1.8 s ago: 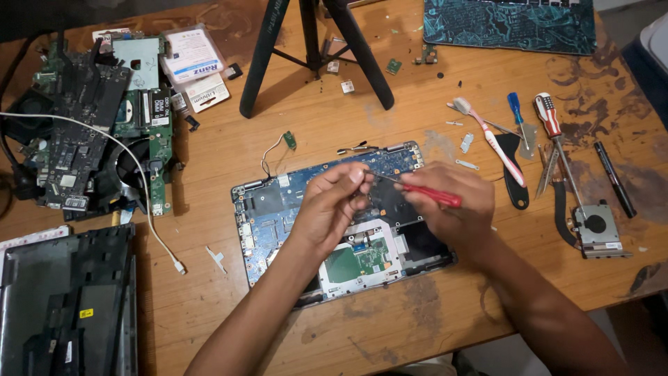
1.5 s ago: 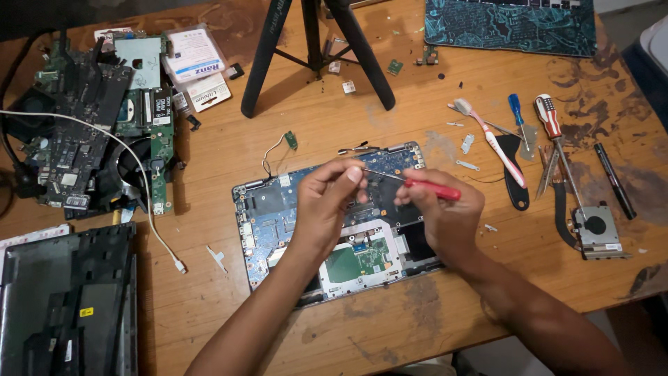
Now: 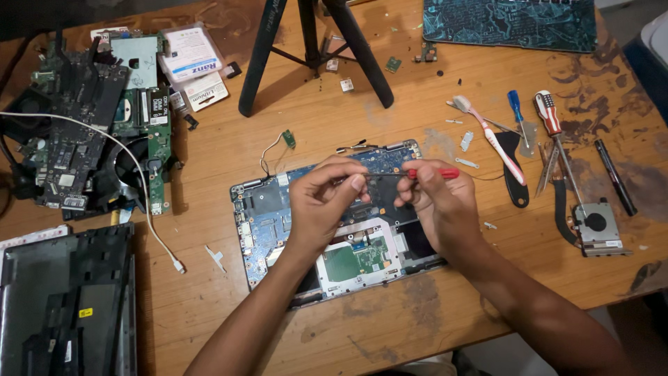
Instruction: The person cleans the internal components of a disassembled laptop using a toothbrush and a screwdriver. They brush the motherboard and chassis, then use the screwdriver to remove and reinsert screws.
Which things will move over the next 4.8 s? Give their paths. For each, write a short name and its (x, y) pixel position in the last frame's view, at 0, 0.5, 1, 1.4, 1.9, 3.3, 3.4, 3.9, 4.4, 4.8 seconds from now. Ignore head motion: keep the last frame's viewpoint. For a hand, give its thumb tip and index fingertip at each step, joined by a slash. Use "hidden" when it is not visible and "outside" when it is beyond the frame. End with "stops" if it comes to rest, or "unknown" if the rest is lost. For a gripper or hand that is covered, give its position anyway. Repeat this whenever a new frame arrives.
small red screwdriver: (417, 173) (417, 174) (413, 168) (368, 164) (280, 159) (228, 172) (228, 172) (225, 175) (224, 173) (211, 173)
left hand: (358, 181)/(364, 169) (360, 186)/(363, 172) (269, 164)/(280, 144) (186, 194)/(190, 187) (196, 208)/(193, 195) (199, 206)/(196, 192) (199, 206)/(196, 192) (204, 206)/(202, 196) (232, 193)/(233, 186) (229, 190)/(232, 184)
right hand: (427, 168)/(408, 168) (428, 168)/(407, 169) (424, 165)/(412, 164) (368, 161)/(363, 160) (271, 164)/(268, 161) (223, 183)/(228, 178) (222, 183)/(226, 179) (217, 191)/(229, 181) (211, 200)/(233, 174) (215, 180)/(203, 165)

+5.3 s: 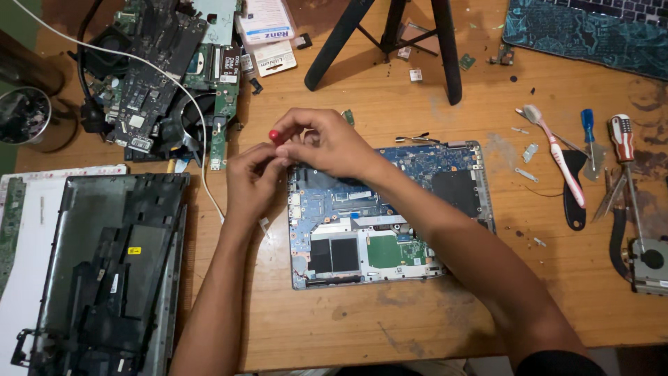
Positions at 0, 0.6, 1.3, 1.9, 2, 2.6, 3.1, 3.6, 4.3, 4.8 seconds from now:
small red screwdriver: (279, 140) (277, 144) (282, 144) (284, 141) (286, 140) hidden hidden hidden (307, 134) (349, 100)
left hand: (283, 159)/(285, 156) (280, 158)/(281, 155) (288, 152)/(288, 159) (290, 159)/(295, 154) (289, 159)/(295, 153) (256, 140)/(262, 129) (260, 146)/(263, 134) (271, 152)/(275, 142) (272, 151)/(275, 145) (294, 163)/(287, 158)
right hand: (278, 151)/(273, 135) (269, 161)/(279, 144) (279, 157)/(281, 136) (283, 148)/(278, 140) (284, 145)/(283, 139) (287, 156)/(289, 137) (289, 154)/(294, 156) (289, 154)/(294, 130) (299, 136)/(312, 126) (340, 108)/(341, 100)

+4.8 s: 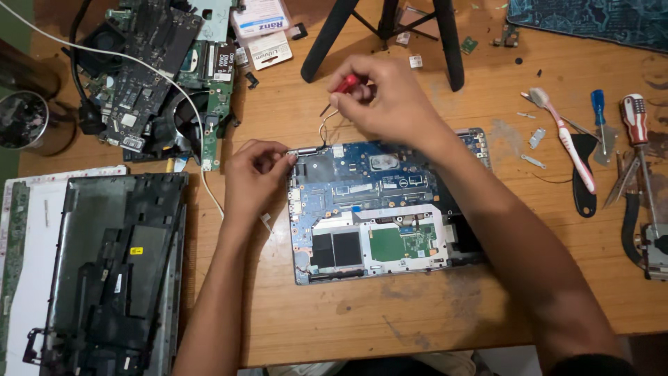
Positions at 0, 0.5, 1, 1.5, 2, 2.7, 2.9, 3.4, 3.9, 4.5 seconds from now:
small red screwdriver: (342, 91) (427, 58) (601, 124) (587, 141) stops
large screwdriver with stars-and-stripes handle: (640, 146) (640, 146) (640, 146) (665, 136) (534, 132) (308, 126) (295, 127) (274, 128) (273, 123) (272, 109)
right hand: (334, 99)/(334, 92) (418, 69)/(416, 53) (606, 133)/(612, 135) (631, 142)/(657, 139) outside (298, 138)/(298, 134) (291, 135)/(291, 125) (281, 139)/(276, 128) (281, 132)/(286, 124) (281, 119)/(269, 119)

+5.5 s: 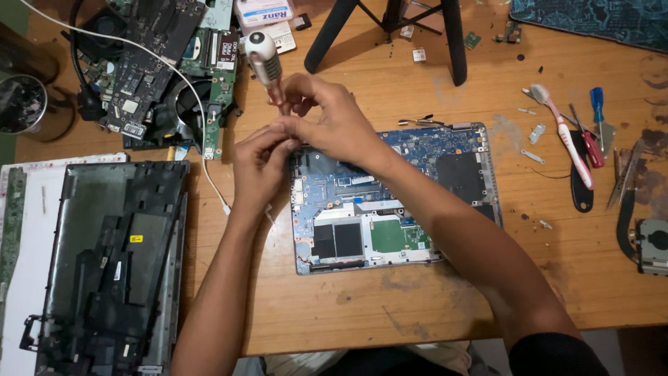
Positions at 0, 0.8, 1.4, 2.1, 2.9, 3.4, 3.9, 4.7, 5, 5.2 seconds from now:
large screwdriver with stars-and-stripes handle: (283, 108) (281, 113) (279, 114) (308, 99) (637, 110) (649, 117) (641, 114) (667, 114) stops
left hand: (292, 142)/(292, 133) (291, 143)/(296, 134) (292, 141)/(293, 130) (293, 141)/(284, 118) (282, 132)/(282, 122) (288, 135)/(287, 131) (291, 137)/(291, 131) (297, 139)/(297, 134) stops
right hand: (278, 123)/(278, 102) (273, 127)/(270, 112) (274, 128)/(282, 120) (296, 115)/(295, 107) (628, 122)/(638, 131) (639, 130)/(654, 132) (642, 124)/(664, 120) (544, 137)/(562, 115) stops

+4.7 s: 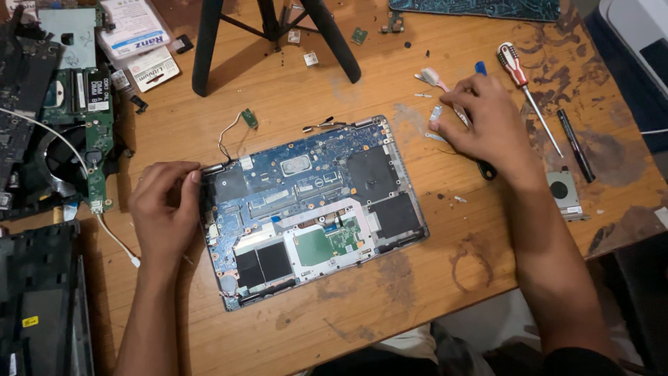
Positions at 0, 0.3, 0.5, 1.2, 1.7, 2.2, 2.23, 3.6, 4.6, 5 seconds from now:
small silver metal bracket: (435, 114) (435, 112) (436, 112) (437, 118) (434, 111) (343, 234) (342, 236) (334, 238) (349, 203) (381, 158)
left hand: (194, 172)/(193, 167) (194, 173)/(194, 167) (194, 172)/(195, 166) (195, 173)/(195, 167) (195, 172)/(195, 167) (327, 247)/(321, 222) (327, 247)/(321, 223) (330, 246)/(321, 227) (338, 201)/(337, 189) (370, 152)/(356, 135)
right hand: (435, 124)/(446, 102) (435, 126)/(445, 102) (436, 125)/(447, 105) (442, 114)/(446, 105) (443, 108)/(448, 102) (363, 242)/(352, 236) (362, 245)/(352, 238) (347, 250)/(348, 232) (354, 220)/(365, 204) (387, 176)/(386, 142)

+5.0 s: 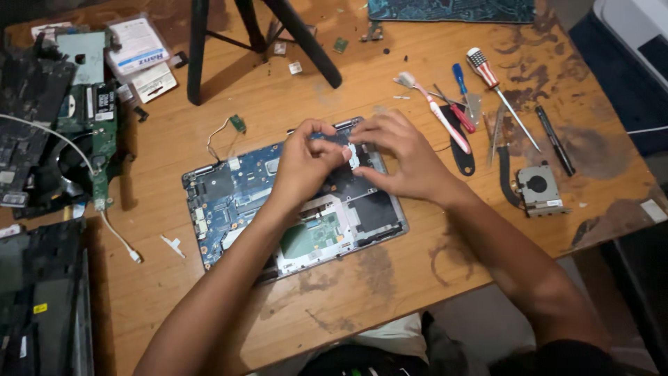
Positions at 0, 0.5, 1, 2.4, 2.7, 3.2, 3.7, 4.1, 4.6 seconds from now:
large screwdriver with stars-and-stripes handle: (497, 89) (497, 89) (497, 89) (497, 89) (497, 83) (496, 85) (601, 52) (555, 53) (543, 49)
small silver metal bracket: (353, 157) (362, 128) (364, 128) (364, 127) (364, 127) (364, 127) (364, 127) hidden hidden
left hand: (345, 153)/(333, 137) (355, 143)/(354, 121) (359, 139)/(357, 121) (359, 130)/(357, 121) (355, 131)/(351, 121) (304, 128)/(298, 123) (353, 122)/(349, 119) (409, 106)/(402, 109) (410, 96)/(405, 95)
right hand: (359, 174)/(355, 141) (368, 145)/(364, 119) (371, 141)/(363, 118) (513, 63)/(510, 56) (505, 85)/(517, 90) (507, 89)/(511, 87) (571, 24)/(559, 27) (529, 40)/(508, 43) (507, 47)/(489, 58)

